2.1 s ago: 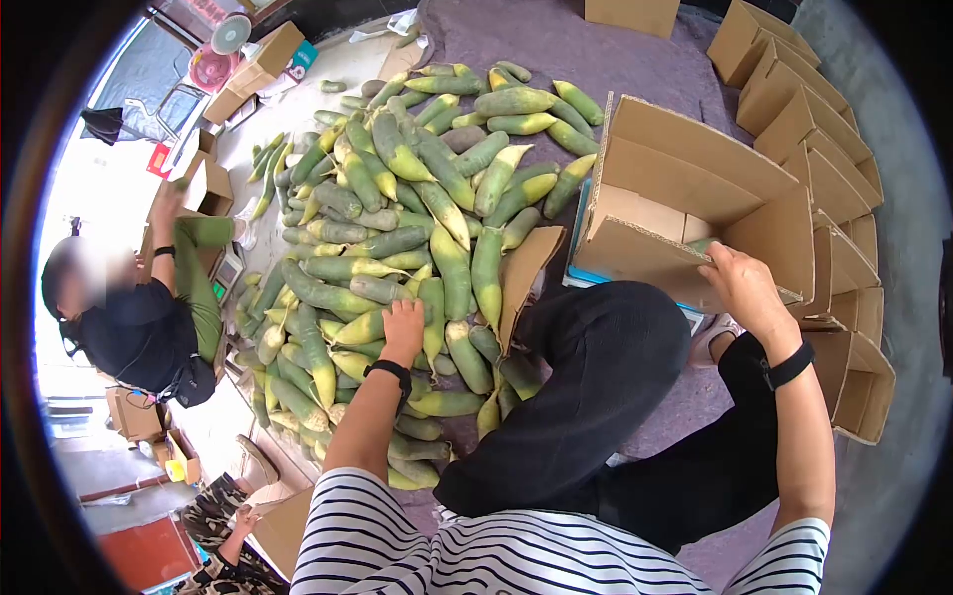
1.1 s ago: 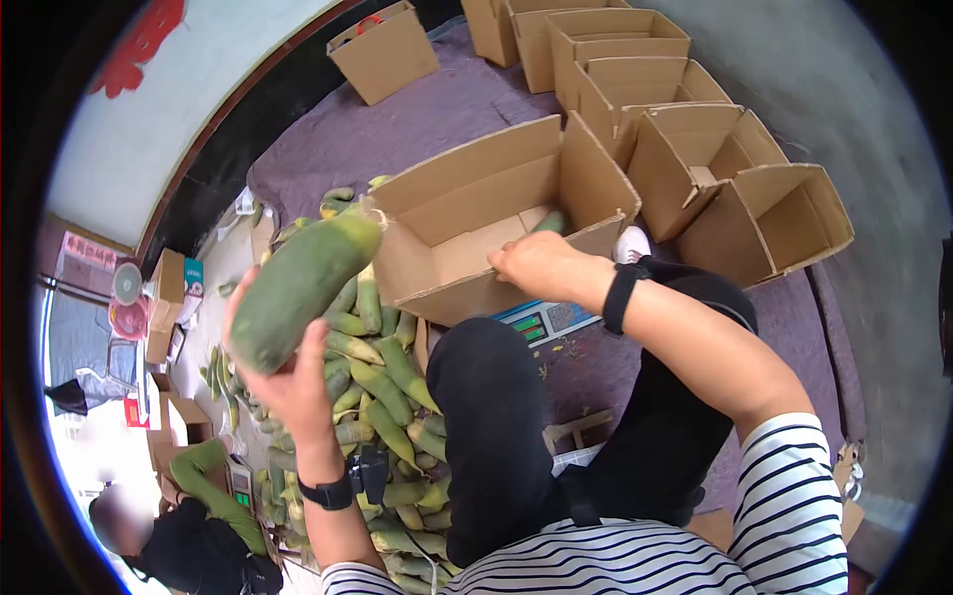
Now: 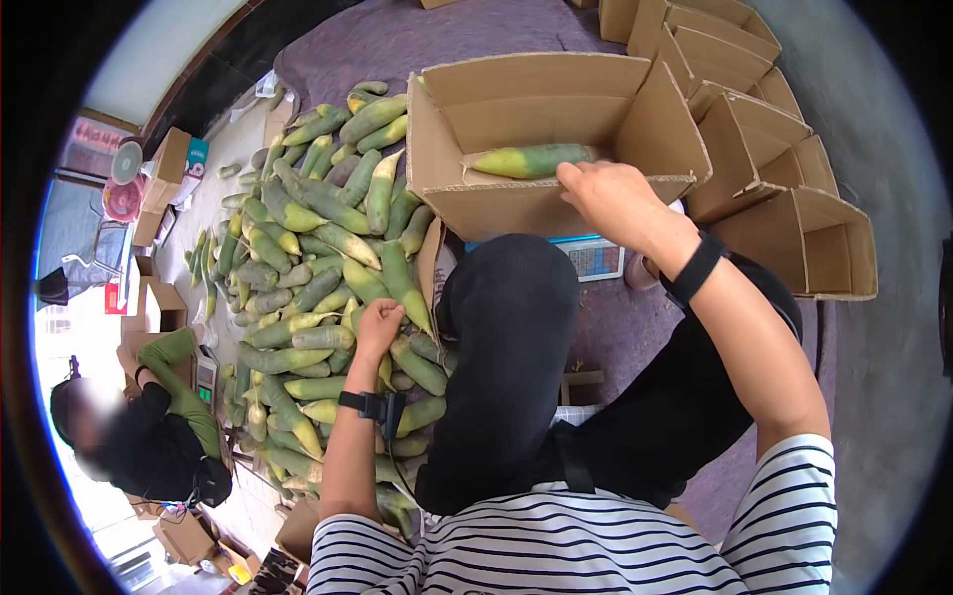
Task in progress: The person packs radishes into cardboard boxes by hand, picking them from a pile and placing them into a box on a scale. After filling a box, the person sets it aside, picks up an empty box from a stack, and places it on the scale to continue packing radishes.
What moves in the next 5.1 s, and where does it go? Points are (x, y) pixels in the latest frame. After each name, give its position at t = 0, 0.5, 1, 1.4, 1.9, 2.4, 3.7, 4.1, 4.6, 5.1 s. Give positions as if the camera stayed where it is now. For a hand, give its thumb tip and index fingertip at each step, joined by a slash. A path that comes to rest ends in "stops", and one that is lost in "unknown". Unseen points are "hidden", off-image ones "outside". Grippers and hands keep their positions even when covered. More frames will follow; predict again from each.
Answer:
open cardboard box: (551, 146) (523, 125) (541, 130) (557, 135) (538, 137) (522, 133) (544, 136) (528, 140) (516, 146) (530, 145)
green radish: (405, 286) (405, 282) (361, 231) (457, 114) (473, 170) stops
green radish: (365, 283) (365, 283) (365, 283) (365, 283) (365, 283) (370, 294) (551, 161) stops
green radish: hidden hidden hidden hidden hidden (462, 365) (462, 365) (462, 365) (462, 365) (425, 407)
left hand: (403, 307)/(397, 304) (404, 268)/(378, 261) (361, 232)/(315, 225) (395, 134)/(371, 120) (439, 360)/(425, 350) (395, 335)/(371, 330) (399, 194)/(393, 178) (411, 373)/(405, 365) (422, 361)/(423, 332) (418, 429)/(398, 411)
right hand: (569, 196)/(579, 185) (563, 192)/(574, 186) (565, 194)/(577, 185) (580, 193)/(575, 186) (565, 200)/(575, 187) (560, 196)/(569, 183) (561, 199)/(575, 187) (560, 200)/(572, 187) (558, 196)/(561, 178) (559, 194)/(572, 182)

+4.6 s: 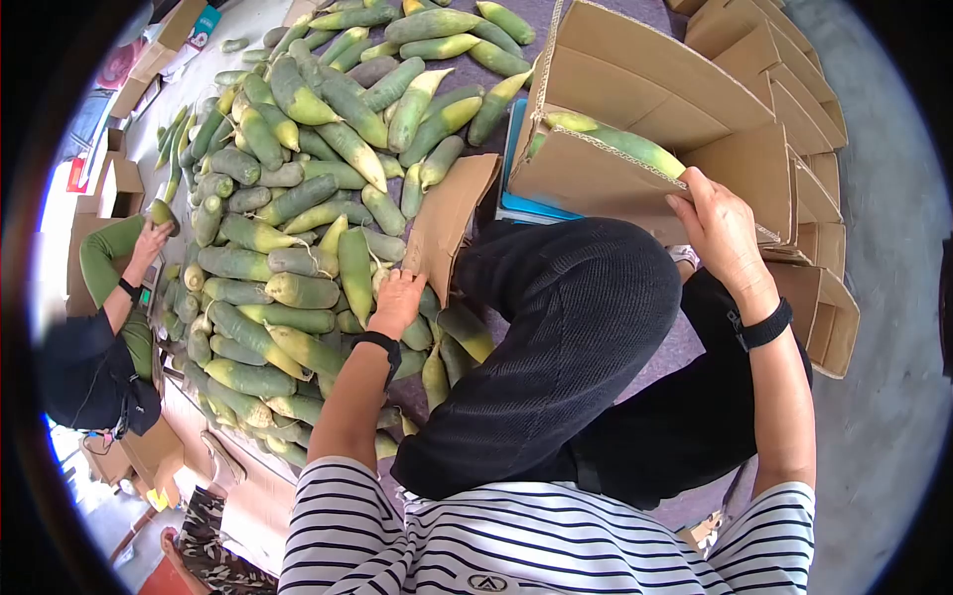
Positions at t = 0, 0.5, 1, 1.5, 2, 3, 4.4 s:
open cardboard box: (655, 131) (673, 138) (696, 154) (699, 146) (675, 128) (687, 144) (680, 137)
green radish: (466, 330) (424, 373) (333, 179) (613, 111) stops
green radish: (302, 290) (302, 290) (302, 290) (302, 290) (302, 290) (327, 297) hidden
green radish: hidden hidden (399, 377) (399, 377) (399, 377) (399, 377) (370, 366)
left hand: (410, 310)/(420, 277) (412, 398)/(389, 372) (152, 344)/(137, 269) (538, 218)/(533, 168) (406, 340)/(393, 321) (326, 308)/(301, 299) (331, 345)/(324, 345)

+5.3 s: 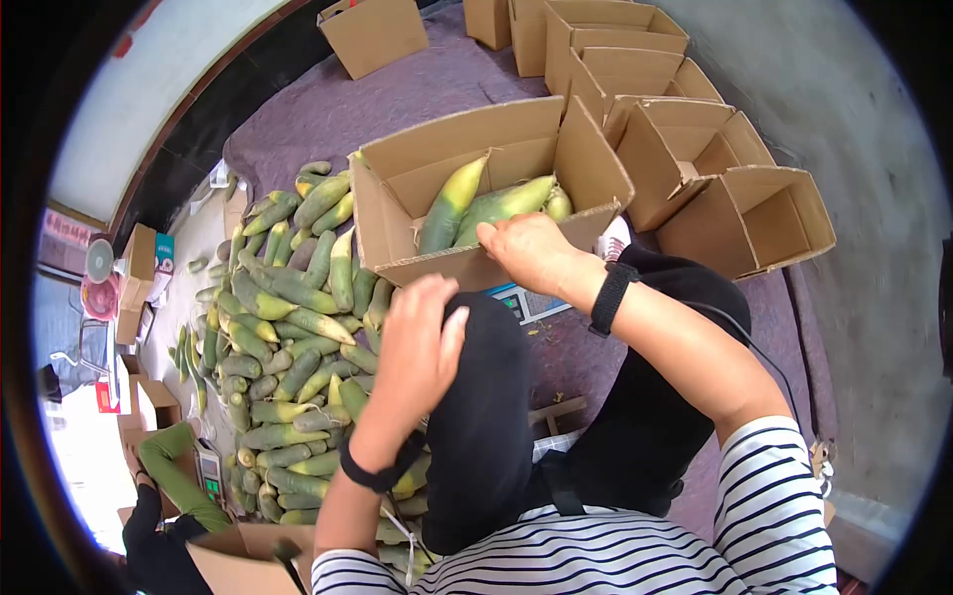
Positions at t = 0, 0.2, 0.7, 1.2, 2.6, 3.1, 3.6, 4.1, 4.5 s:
green radish: (397, 427) (397, 427) (397, 427) (397, 427) (392, 401) (274, 366) (409, 173) (471, 202) (471, 202)
left hand: (467, 326)/(446, 278) (501, 377)/(454, 308) (491, 383)/(436, 315) (476, 412)/(419, 340) (398, 396)/(382, 395) (285, 378)/(261, 363) (434, 209)/(412, 163) (471, 372)/(453, 325) (423, 390)/(399, 351)
right hand: (496, 251)/(500, 241) (495, 253)/(499, 244) (493, 254)/(497, 237) (493, 254)/(497, 237) (489, 255)/(494, 240) (499, 245)/(496, 232) (510, 249)/(505, 240) (512, 252)/(507, 229) (643, 271)/(637, 235)

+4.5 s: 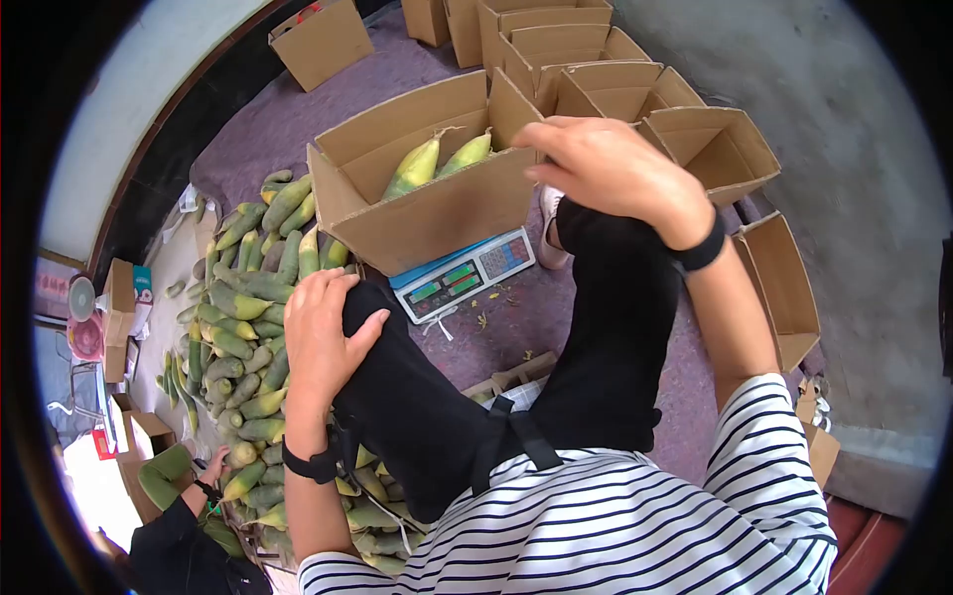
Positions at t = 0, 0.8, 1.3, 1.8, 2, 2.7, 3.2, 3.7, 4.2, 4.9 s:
open cardboard box: (424, 171) (424, 171) (424, 171) (424, 171) (424, 171) (429, 165) (431, 169) (433, 168) (427, 163) (656, 338)
open cardboard box: (774, 290) (774, 290) (774, 290) (756, 324) (803, 327) (695, 60) (649, 57) stops
left hand: (375, 315)/(350, 280) (360, 333)/(331, 299) (353, 335)/(335, 292) (361, 146)/(381, 118) (381, 121)/(387, 113) (335, 168)/(324, 162) (320, 188)/(290, 179) (331, 212)/(318, 221) (332, 211)/(336, 214) (598, 309)/(595, 305)
right hand: (542, 169)/(532, 143) (613, 304)/(625, 247) (770, 327)/(792, 312) (776, 351)/(781, 357) (830, 378)/(825, 372) (763, 57)/(759, 58) (665, 42)/(668, 45) (462, 170)/(471, 157) (514, 128)/(531, 132) (706, 413)/(705, 425)

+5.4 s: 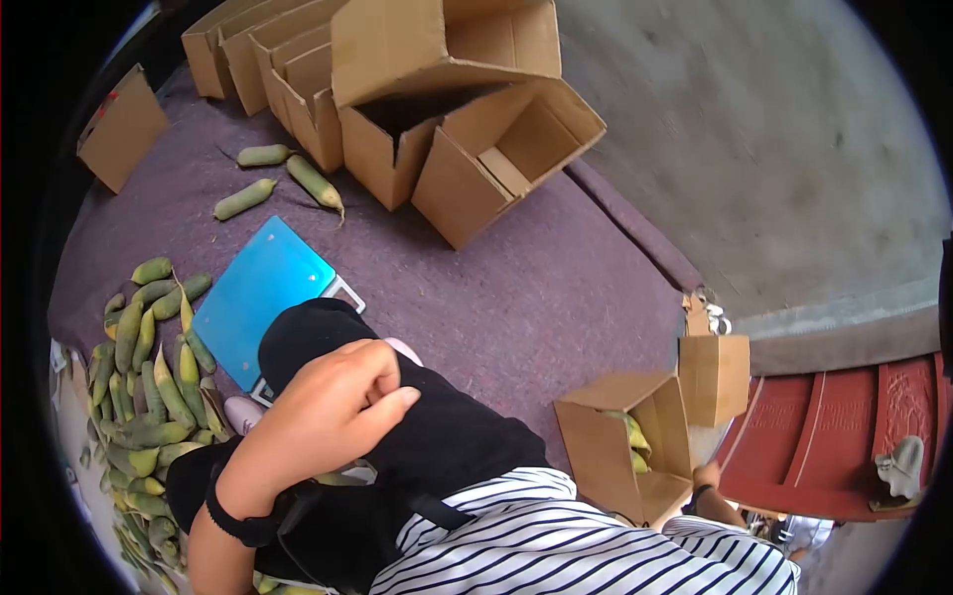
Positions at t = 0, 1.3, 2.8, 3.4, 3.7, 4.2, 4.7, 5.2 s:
open cardboard box: (625, 443) (398, 553) hidden hidden hidden hidden hidden hidden
open cardboard box: (444, 45) (267, 128) (226, 246) (236, 238) (228, 246) (232, 256) stops
green radish: hidden hidden outside outside outside outside outside (247, 560)
right hand: (694, 464)/(697, 465) (352, 45)/(360, 40) (247, 164)/(242, 135) (292, 169)/(270, 149) (80, 275)/(58, 253) unknown

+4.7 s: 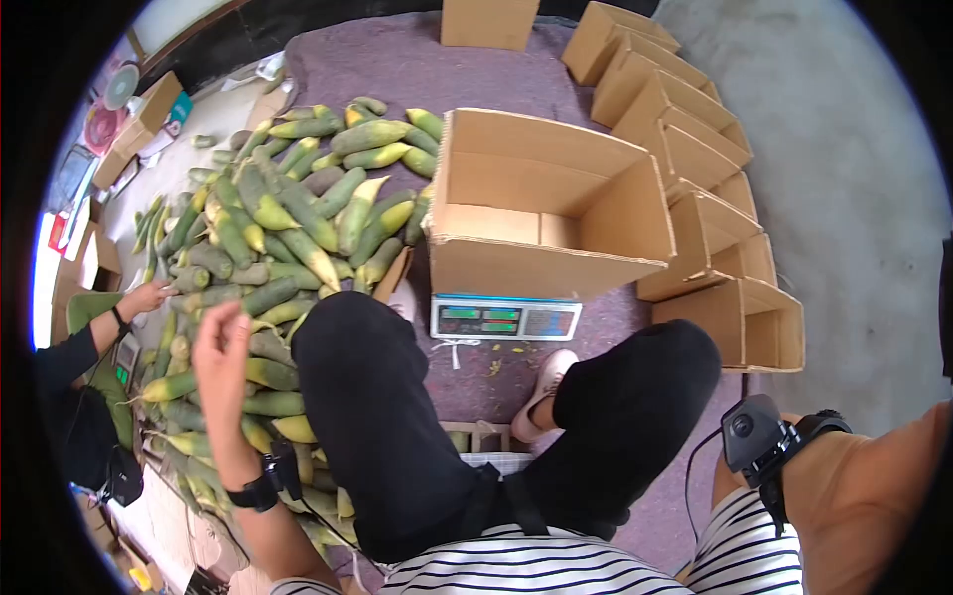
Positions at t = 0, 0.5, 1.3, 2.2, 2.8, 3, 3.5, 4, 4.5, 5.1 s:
green radish: (268, 373) (265, 372) (290, 266) (508, 240) stops
green radish: hidden hidden hidden (295, 354) (283, 357) (289, 366) (335, 193) (331, 253) stops
left hand: (243, 321)/(238, 309) (250, 372)/(228, 358) (268, 302)/(250, 272) (288, 342)/(276, 330) (266, 358)/(263, 349) (292, 379)/(272, 365) (319, 218)/(308, 203) (353, 324)/(343, 314) (343, 401)/(328, 391) (377, 367)/(358, 367)
right hand: (904, 322)/(891, 240) (659, 160)/(652, 129) (568, 268)/(566, 259) stops

